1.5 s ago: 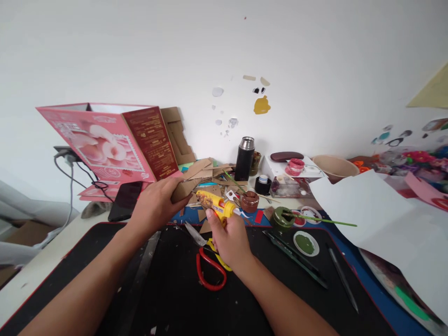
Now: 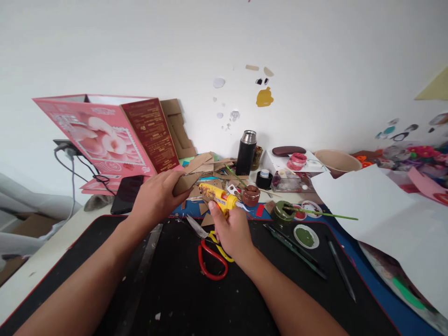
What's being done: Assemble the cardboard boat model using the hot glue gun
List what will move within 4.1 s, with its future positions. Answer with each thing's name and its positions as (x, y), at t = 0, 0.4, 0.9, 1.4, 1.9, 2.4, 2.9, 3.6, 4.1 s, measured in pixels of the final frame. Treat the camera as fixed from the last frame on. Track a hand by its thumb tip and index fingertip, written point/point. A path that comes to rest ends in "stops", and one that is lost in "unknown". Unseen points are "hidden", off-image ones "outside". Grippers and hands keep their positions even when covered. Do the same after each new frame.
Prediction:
right hand: (210, 201)/(211, 222) (212, 200)/(215, 222) (213, 199)/(217, 220) (213, 199)/(218, 222) (213, 199)/(219, 221) (212, 198)/(220, 224) (214, 198)/(218, 221) stops

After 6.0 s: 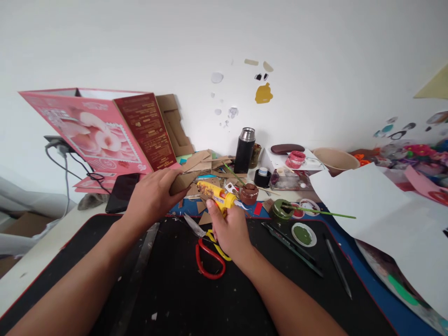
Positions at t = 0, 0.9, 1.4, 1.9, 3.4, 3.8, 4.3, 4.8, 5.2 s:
yellow hot glue gun: (218, 195) (227, 190) (227, 190) (225, 191) (220, 194) (221, 192) stops
right hand: (208, 200)/(212, 225) (217, 193)/(218, 213) (216, 193)/(220, 216) (214, 195)/(219, 216) (209, 199)/(216, 225) (211, 198)/(217, 223) (212, 197)/(218, 222) stops

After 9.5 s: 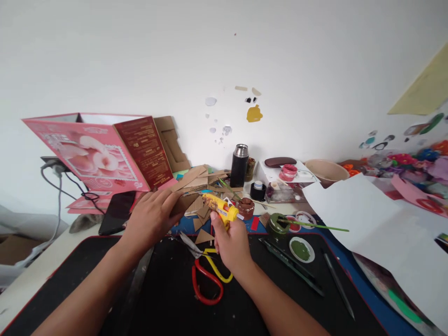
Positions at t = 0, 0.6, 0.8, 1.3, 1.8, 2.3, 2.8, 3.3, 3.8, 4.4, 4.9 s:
yellow hot glue gun: (222, 208) (211, 216) (213, 215) (212, 216) (211, 216) (210, 216) (215, 213) (220, 211) (226, 208) (225, 208) (224, 213)
cardboard boat hull: (182, 203) (180, 209) (182, 209) (182, 209) (182, 209) (182, 210) (182, 209) (181, 206) (178, 200) (195, 211) (199, 213)
left hand: (181, 208)/(181, 197) (185, 210)/(186, 200) (185, 210)/(185, 199) (183, 210)/(184, 201) (185, 210)/(185, 201) (187, 211)/(187, 200) (186, 210)/(186, 199) (186, 207)/(181, 199) (188, 205)/(180, 192) (203, 215)/(199, 202) (206, 220)/(205, 206)
right hand: (211, 213)/(213, 235) (202, 223)/(204, 241) (203, 221)/(209, 244) (203, 221)/(206, 244) (201, 223)/(207, 243) (199, 224)/(205, 241) unknown

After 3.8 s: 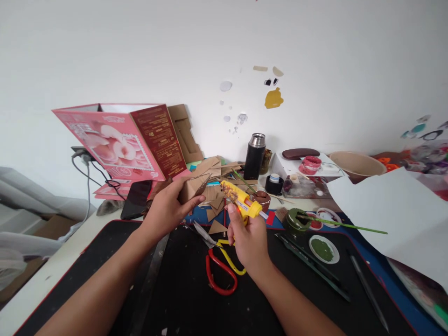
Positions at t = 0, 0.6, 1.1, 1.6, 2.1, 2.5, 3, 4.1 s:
yellow hot glue gun: (242, 200) (241, 199) (239, 204) (237, 205) (235, 206) stops
cardboard boat hull: (192, 189) (210, 200) (214, 203) (213, 204) (212, 205) stops
left hand: (202, 194)/(193, 181) (218, 205)/(214, 192) (222, 210)/(219, 196) (219, 209)/(215, 199) (218, 211)/(212, 202) stops
right hand: (229, 203)/(228, 218) (227, 198)/(226, 217) (221, 202)/(222, 223) (220, 202)/(220, 218) (220, 203)/(217, 218) (221, 203)/(216, 217) (221, 203)/(215, 217) (219, 203)/(216, 222)

